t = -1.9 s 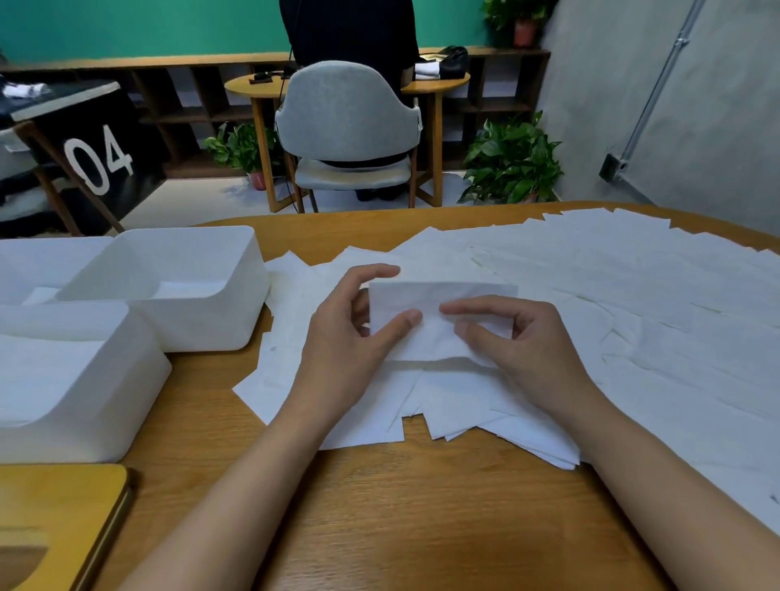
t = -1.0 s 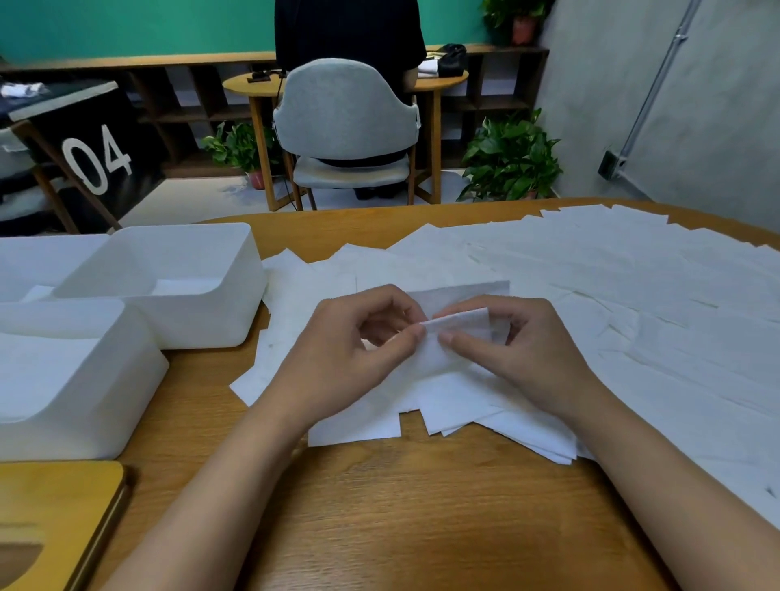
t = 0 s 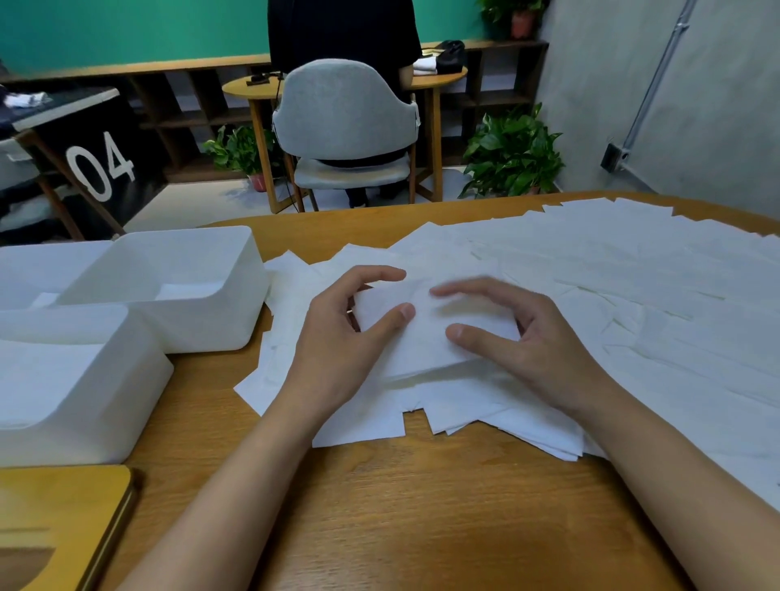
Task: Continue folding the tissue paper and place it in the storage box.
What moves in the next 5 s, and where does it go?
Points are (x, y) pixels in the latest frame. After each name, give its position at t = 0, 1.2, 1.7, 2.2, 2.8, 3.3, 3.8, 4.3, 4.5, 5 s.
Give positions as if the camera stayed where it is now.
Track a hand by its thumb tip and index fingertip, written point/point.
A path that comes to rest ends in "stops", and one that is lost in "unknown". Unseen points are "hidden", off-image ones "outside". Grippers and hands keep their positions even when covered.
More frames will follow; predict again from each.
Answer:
stack of folded white tissues: (433, 329) (456, 300) (492, 309) (495, 325) (444, 341) (443, 332) (455, 310) (457, 309) (443, 284) (442, 345)
white tissue sheet: (457, 400) (465, 388) (419, 334) (438, 323) (442, 336) hidden hidden hidden hidden hidden
white tissue sheet: hidden hidden hidden hidden hidden (500, 407) (500, 407) (503, 385) (481, 346) (442, 341)
left hand: (410, 301)/(403, 271) (458, 379)/(460, 379) (399, 285)/(409, 292) (418, 316)/(397, 260) (423, 317)/(394, 260) (411, 306)/(393, 264) (472, 419)/(472, 388) (459, 370)/(462, 369) (428, 322)/(431, 322) (411, 315)/(405, 292)
right hand: (451, 329)/(437, 294) (489, 307)/(460, 286) (450, 320)/(442, 310) (472, 296)/(468, 286) (458, 320)/(466, 249) (460, 325)/(447, 291) (482, 314)/(461, 292) (487, 315)/(462, 293) (503, 270)/(466, 292) (458, 324)/(450, 304)

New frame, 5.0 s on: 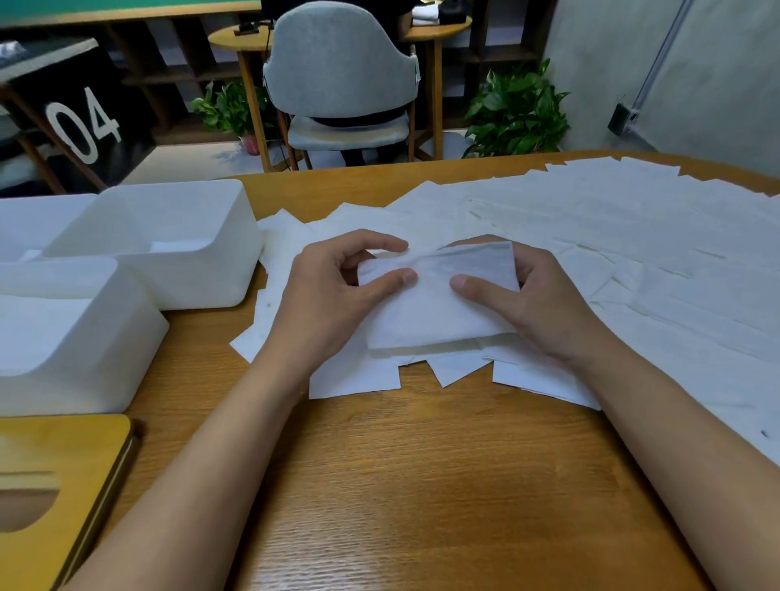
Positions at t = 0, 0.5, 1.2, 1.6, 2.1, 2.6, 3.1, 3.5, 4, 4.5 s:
stack of folded white tissues: (439, 300) (444, 283) (454, 265) (453, 261) (453, 243) (507, 276) (441, 301) (451, 273) (460, 253) (457, 257)
white tissue sheet: hidden hidden (441, 341) (425, 322) (435, 289) (429, 253) (435, 292) hidden hidden hidden
left hand: (408, 270)/(402, 247) (414, 264)/(399, 221) (458, 361)/(454, 335) (439, 311)/(439, 312) (437, 282)/(434, 265) (411, 260)/(410, 246) (429, 299)/(421, 253) (422, 260)/(406, 215) (437, 306)/(407, 260) (428, 330)/(425, 330)
right hand: (455, 279)/(447, 258) (465, 262)/(484, 194) (487, 269)/(465, 248) (473, 264)/(456, 251) (457, 284)/(459, 272) (487, 250)/(489, 245) (447, 288)/(449, 213) (472, 260)/(491, 185) (491, 263)/(468, 240) (484, 266)/(459, 244)

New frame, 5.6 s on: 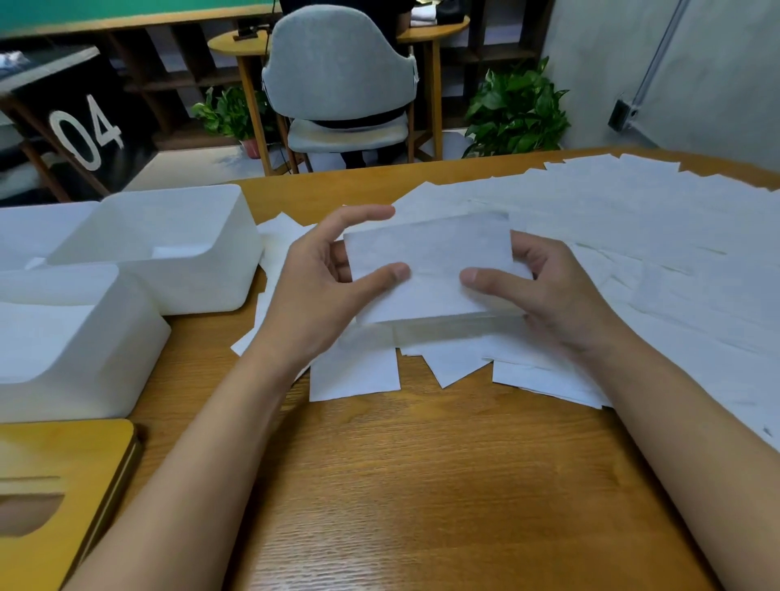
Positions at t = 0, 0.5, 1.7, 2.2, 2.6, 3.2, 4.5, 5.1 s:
stack of folded white tissues: (441, 274) (439, 280) (458, 257) (451, 258) (448, 255) (453, 268) (440, 272) (436, 275)
white tissue sheet: (453, 358) (453, 358) (453, 358) (463, 330) (448, 303) (429, 275) hidden hidden
white tissue sheet: hidden hidden hidden hidden (371, 365) (371, 365) (371, 365) (405, 361)
left hand: (402, 270)/(392, 218) (416, 277)/(400, 227) (472, 377)/(450, 337) (447, 332)/(447, 328) (404, 278)/(407, 286) (401, 262)/(381, 231) (376, 355)/(407, 344) (409, 320)/(415, 317)
right hand: (464, 273)/(457, 249) (454, 276)/(469, 189) (485, 271)/(462, 247) (470, 266)/(455, 249) (473, 254)/(452, 255) (454, 270)/(450, 235) (467, 280)/(445, 262) (452, 275)/(437, 272)

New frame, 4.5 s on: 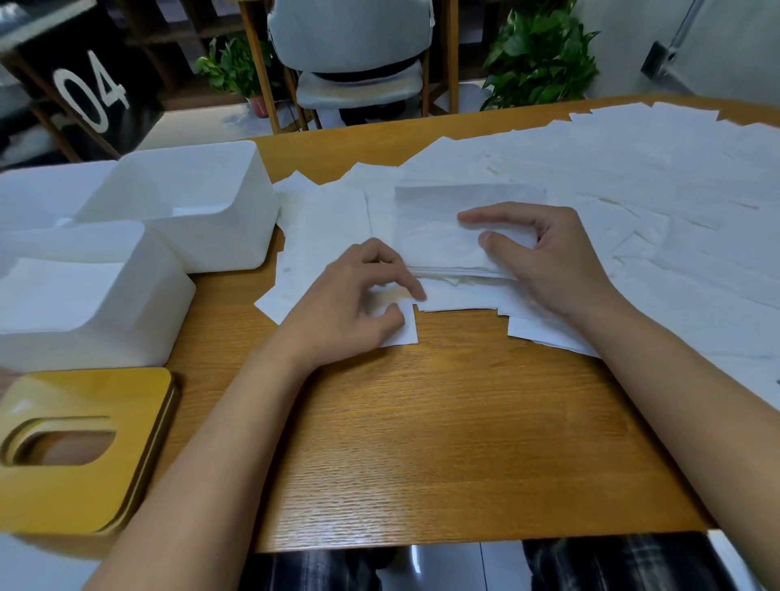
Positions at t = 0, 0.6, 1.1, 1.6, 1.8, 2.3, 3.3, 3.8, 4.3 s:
stack of folded white tissues: (457, 229) (454, 232) (460, 211) (470, 235) (442, 263) (440, 270) (440, 256) (464, 228) (467, 228)
white tissue sheet: (390, 317) (423, 313) (435, 277) (429, 262) (434, 257) (438, 269) hidden hidden hidden
left hand: (393, 311)/(424, 300) (426, 276)/(432, 273) (431, 245)/(429, 231) (413, 240)/(403, 212) (413, 236)/(395, 203) (428, 249)/(409, 206) (408, 242)/(388, 191) (390, 270)/(373, 236) (372, 239)/(375, 243)
right hand: (485, 237)/(463, 219) (470, 231)/(455, 228) (457, 237)/(450, 251) (462, 245)/(454, 223) (450, 256)/(451, 185) (445, 256)/(463, 160) (466, 257)/(440, 236) (495, 235)/(471, 213) (494, 233)/(470, 209)

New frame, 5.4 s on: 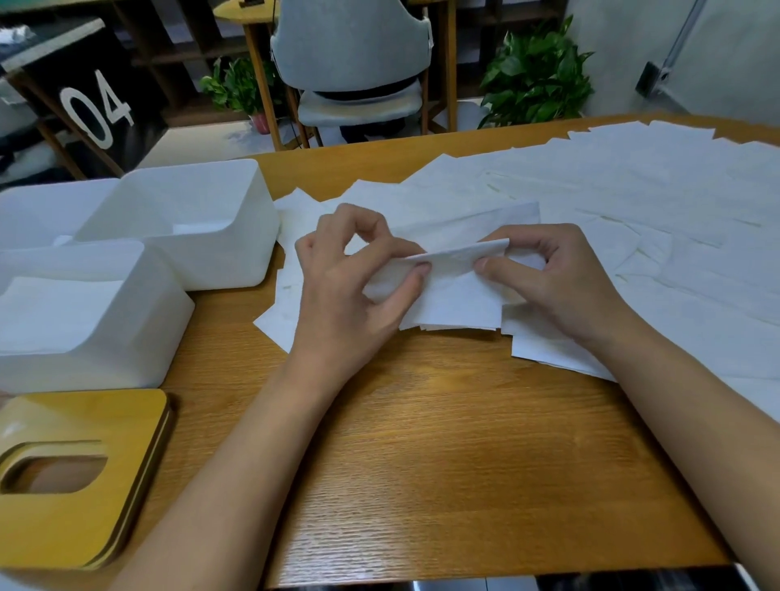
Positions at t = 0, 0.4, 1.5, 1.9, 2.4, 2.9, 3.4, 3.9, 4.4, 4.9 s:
stack of folded white tissues: (463, 228) (442, 285) (437, 276) (433, 275) (459, 254) (460, 255) (463, 252) (471, 249) (471, 230) (479, 202)
white tissue sheet: hidden hidden hidden hidden (365, 254) (365, 254) (372, 253) (386, 224) (428, 249) (448, 263)
left hand: (415, 264)/(410, 253) (413, 251)/(408, 241) (412, 252)/(391, 205) (411, 256)/(390, 211) (362, 259)/(337, 228) (392, 276)/(360, 236) (366, 252)/(365, 246) (373, 235)/(381, 235) (445, 279)/(453, 257) (402, 244)/(400, 237)
right hand: (480, 262)/(471, 268) (455, 277)/(454, 198) (467, 266)/(455, 196) (463, 276)/(439, 243) (490, 254)/(471, 226) (490, 252)/(471, 226) (493, 251)/(473, 223) (501, 246)/(482, 219) (477, 239)/(479, 233) (495, 235)/(493, 236)

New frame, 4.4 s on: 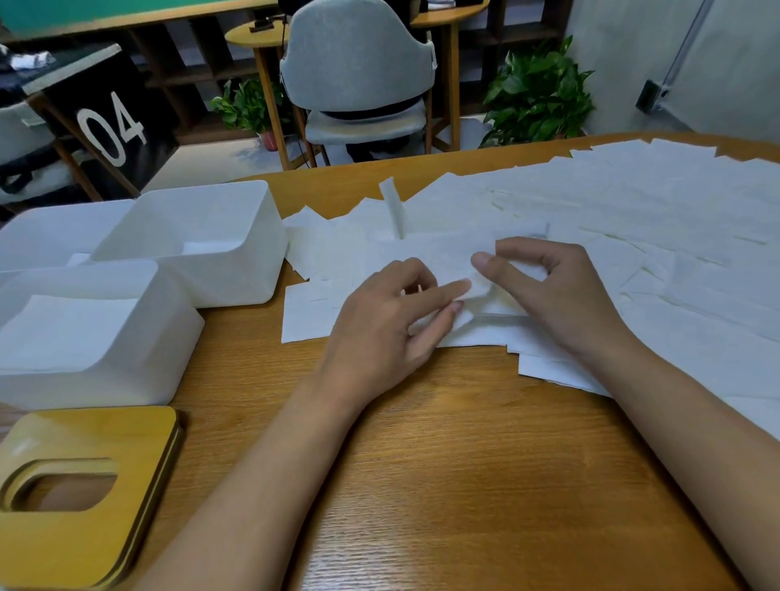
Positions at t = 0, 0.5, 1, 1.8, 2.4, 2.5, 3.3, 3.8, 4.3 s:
stack of folded white tissues: (475, 250) (483, 223) (463, 264) (497, 242) (486, 247) (492, 241) (475, 236) (461, 261) (453, 266)
white tissue sheet: (433, 268) (453, 283) (454, 276) hidden hidden hidden hidden hidden hidden
white tissue sheet: hidden (413, 346) (413, 346) (413, 346) (427, 334) (438, 333) (459, 323) (456, 317) (455, 315)
left hand: (450, 298)/(457, 276) (408, 263)/(406, 257) (418, 257)/(420, 252) (423, 255)/(410, 215) (431, 283)/(412, 286) (427, 292)/(411, 301) (436, 290)/(433, 279) (429, 285)/(432, 279) (428, 279)/(424, 260)
right hand: (481, 258)/(484, 252) (499, 255)/(497, 256) (474, 270)/(478, 203) (524, 237)/(566, 135) (513, 254)/(492, 232) (519, 250)/(498, 227) (481, 262)/(483, 264) (464, 292)/(466, 198) (480, 273)/(468, 205)

